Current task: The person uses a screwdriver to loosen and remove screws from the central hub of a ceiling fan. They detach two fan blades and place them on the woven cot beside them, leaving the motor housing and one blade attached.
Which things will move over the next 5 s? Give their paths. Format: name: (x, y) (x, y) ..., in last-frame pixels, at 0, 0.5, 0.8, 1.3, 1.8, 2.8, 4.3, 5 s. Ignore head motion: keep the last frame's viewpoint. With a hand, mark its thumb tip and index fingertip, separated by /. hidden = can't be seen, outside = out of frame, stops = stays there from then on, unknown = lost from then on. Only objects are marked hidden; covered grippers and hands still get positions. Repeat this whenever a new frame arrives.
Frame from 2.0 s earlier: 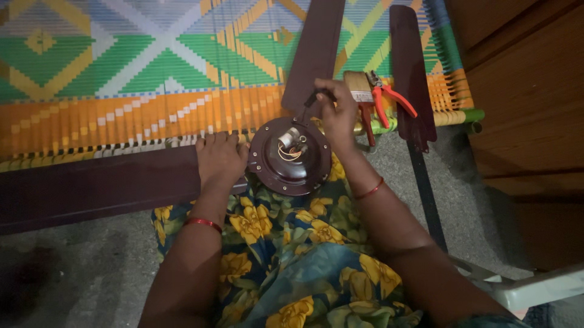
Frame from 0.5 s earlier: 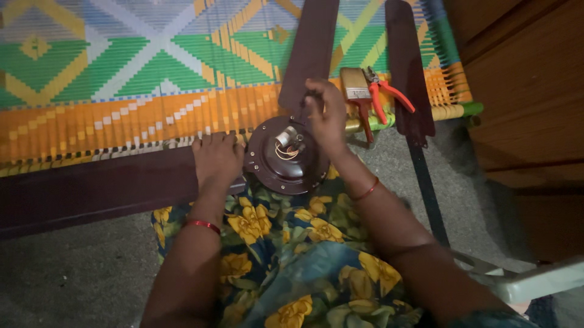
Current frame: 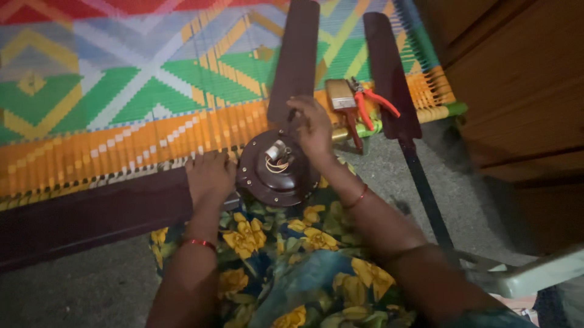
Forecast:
black-handled screwdriver: (291, 117) (293, 115) (292, 119) (293, 117) (291, 116) (295, 114) (302, 136) (343, 119)
right hand: (297, 112)/(292, 101) (298, 112)/(293, 98) (295, 113)/(293, 106) (297, 113)/(294, 105) (296, 112)/(292, 101) (308, 111)/(296, 103) (281, 133)/(272, 124) (332, 107)/(332, 103)

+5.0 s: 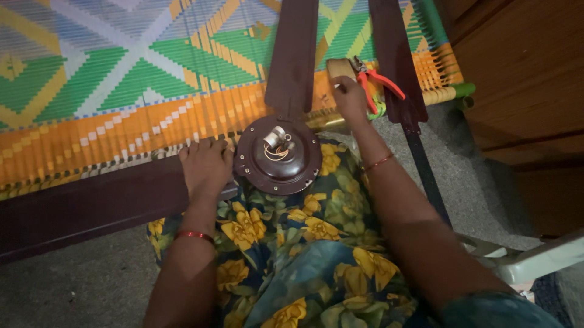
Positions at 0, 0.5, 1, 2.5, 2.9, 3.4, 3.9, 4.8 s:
black-handled screwdriver: (347, 102) (347, 111) (345, 103) (325, 122) (348, 107) (436, 121) (445, 137) (427, 129)
maroon fan blade: (294, 46) (294, 46) (294, 46) (302, 41) (332, 24) (416, 46) (433, 55) (400, 55)
right hand: (335, 89)/(335, 84) (334, 97)/(338, 91) (338, 92)/(338, 92) (307, 100)/(308, 107) (350, 66)/(349, 67) (448, 76)/(444, 80) (453, 99)/(449, 102) (440, 99)/(448, 89)

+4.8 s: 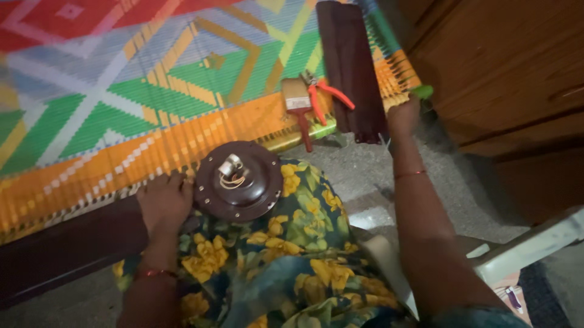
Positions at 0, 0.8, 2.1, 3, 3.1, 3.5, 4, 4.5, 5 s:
black-handled screwdriver: (392, 133) (281, 157) (296, 147) (299, 153) (297, 154) (298, 138) (217, 183) (222, 182) (224, 182)
left hand: (188, 181)/(181, 178) (187, 177)/(183, 173) (191, 180)/(188, 178) (181, 185)/(187, 178) (180, 185)/(187, 178) (180, 187)/(185, 182) (186, 192)/(192, 188) stops
right hand: (399, 103)/(405, 92) (269, 164)/(266, 148) (282, 153)/(282, 150) (286, 159)/(282, 148) (286, 159)/(282, 148) (289, 142)/(291, 113) (224, 184)/(220, 168) (227, 184)/(221, 168) (227, 185)/(225, 168)

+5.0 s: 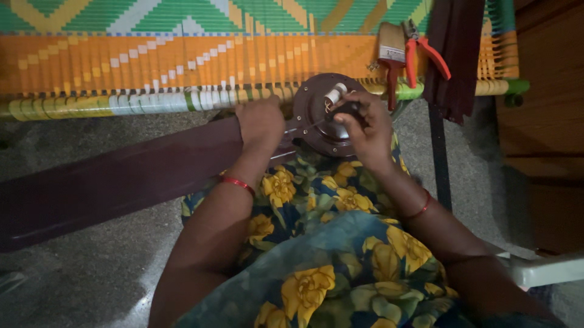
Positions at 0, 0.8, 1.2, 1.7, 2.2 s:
right hand: (339, 116)/(347, 97) (323, 119)/(328, 102) (326, 118)/(330, 101) (328, 116)/(333, 97) (324, 111)/(324, 92)

